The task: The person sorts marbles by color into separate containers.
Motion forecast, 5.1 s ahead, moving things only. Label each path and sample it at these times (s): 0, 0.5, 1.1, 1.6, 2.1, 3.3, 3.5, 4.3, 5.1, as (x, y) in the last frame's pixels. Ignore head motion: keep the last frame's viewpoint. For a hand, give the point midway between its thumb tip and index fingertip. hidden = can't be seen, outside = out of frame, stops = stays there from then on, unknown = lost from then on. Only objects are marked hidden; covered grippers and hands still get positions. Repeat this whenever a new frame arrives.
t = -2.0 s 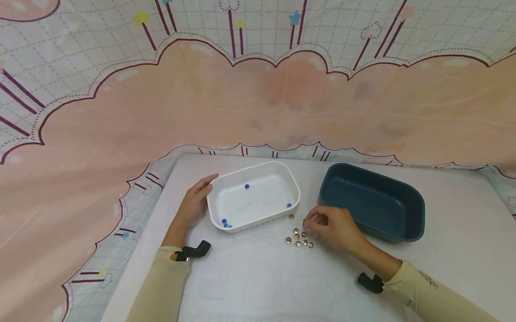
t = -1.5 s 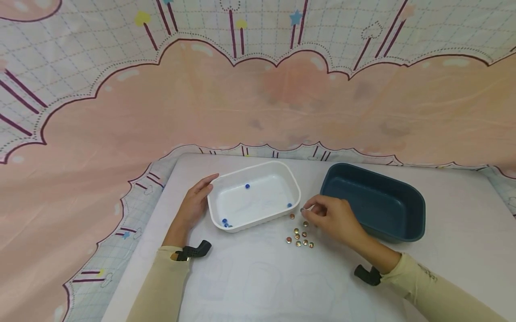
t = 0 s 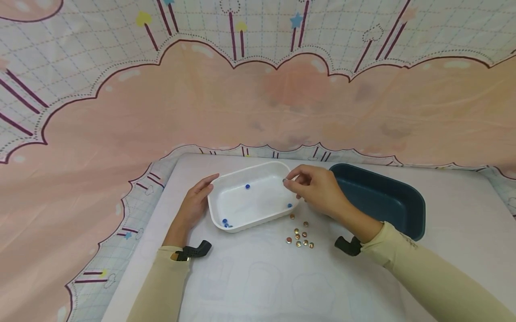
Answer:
small blue marble: (285, 181) (279, 176) (275, 177) (276, 177) (263, 214) stops
left hand: (211, 180) (211, 180) (211, 180) (211, 180) (211, 180) (211, 179) (211, 179) (209, 176) (249, 196)
right hand: (280, 183) (276, 180) (272, 180) (272, 180) (272, 180) (299, 182) (311, 184) (368, 179) (421, 175)

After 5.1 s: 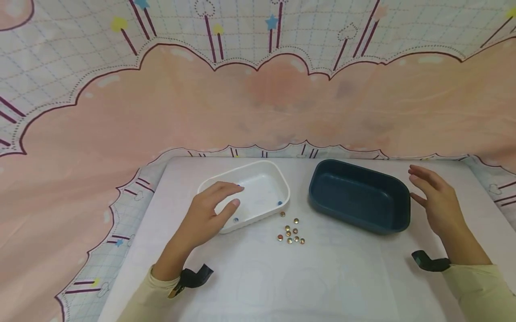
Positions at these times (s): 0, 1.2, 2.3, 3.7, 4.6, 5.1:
dark teal plastic tray: (360, 197) (358, 197) (351, 197) (345, 202) stops
left hand: (235, 197) (276, 234) (277, 216) (279, 216) (280, 221) (279, 222)
right hand: (404, 169) (389, 178) (376, 177) (369, 190) stops

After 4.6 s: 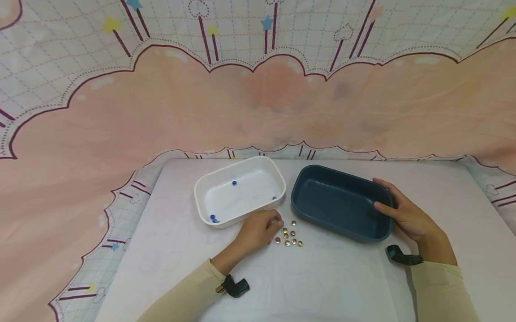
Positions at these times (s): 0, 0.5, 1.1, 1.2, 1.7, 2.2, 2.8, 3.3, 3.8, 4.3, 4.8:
amber marble: (281, 221) (281, 223) (286, 207) (288, 204) (297, 188) (306, 182) (309, 181) (312, 190) (315, 199) (318, 209) (318, 209)
left hand: (277, 223) (276, 225) (282, 211) (283, 208) (293, 192) (302, 186) (305, 184) (304, 181) (298, 185) (287, 210) (279, 237)

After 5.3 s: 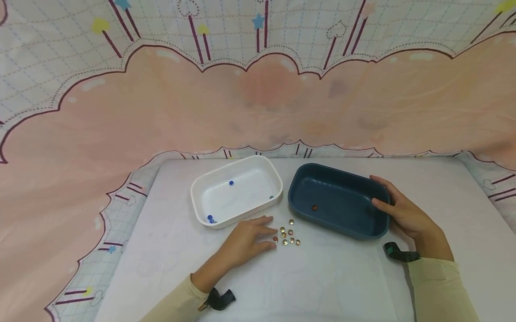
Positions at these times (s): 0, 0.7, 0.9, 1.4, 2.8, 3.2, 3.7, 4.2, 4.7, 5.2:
amber marble: (275, 239) (276, 238) (276, 238) (276, 238) (280, 230) (281, 223) (288, 214) (297, 207) (309, 201) (313, 193)
left hand: (272, 239) (271, 238) (271, 238) (271, 239) (276, 232) (277, 224) (282, 216) (292, 209) (302, 202) (307, 193)

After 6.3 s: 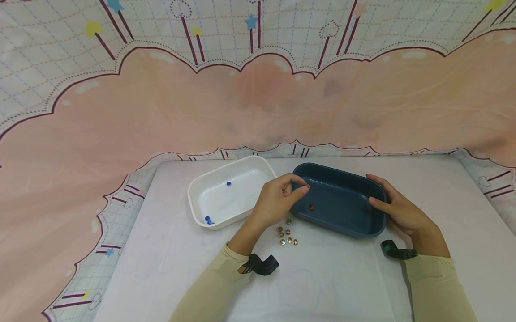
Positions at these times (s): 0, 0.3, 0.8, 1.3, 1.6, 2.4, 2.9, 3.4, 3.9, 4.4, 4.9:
amber marble: (307, 186) (295, 209) stops
left hand: (302, 187) (300, 186) (295, 190) (288, 197) (285, 202) (278, 218) (277, 227) (276, 229) stops

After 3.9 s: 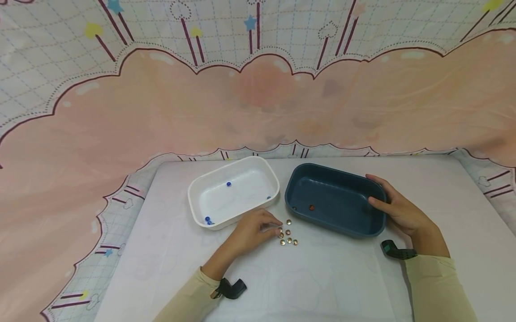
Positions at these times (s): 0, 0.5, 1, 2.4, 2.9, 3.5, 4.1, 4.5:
amber marble: (280, 228) (280, 229) (281, 231) (280, 232) (280, 231) (282, 217) (291, 211) (294, 208)
left hand: (275, 228) (275, 229) (276, 232) (275, 233) (275, 232) (278, 220) (286, 213) (289, 209)

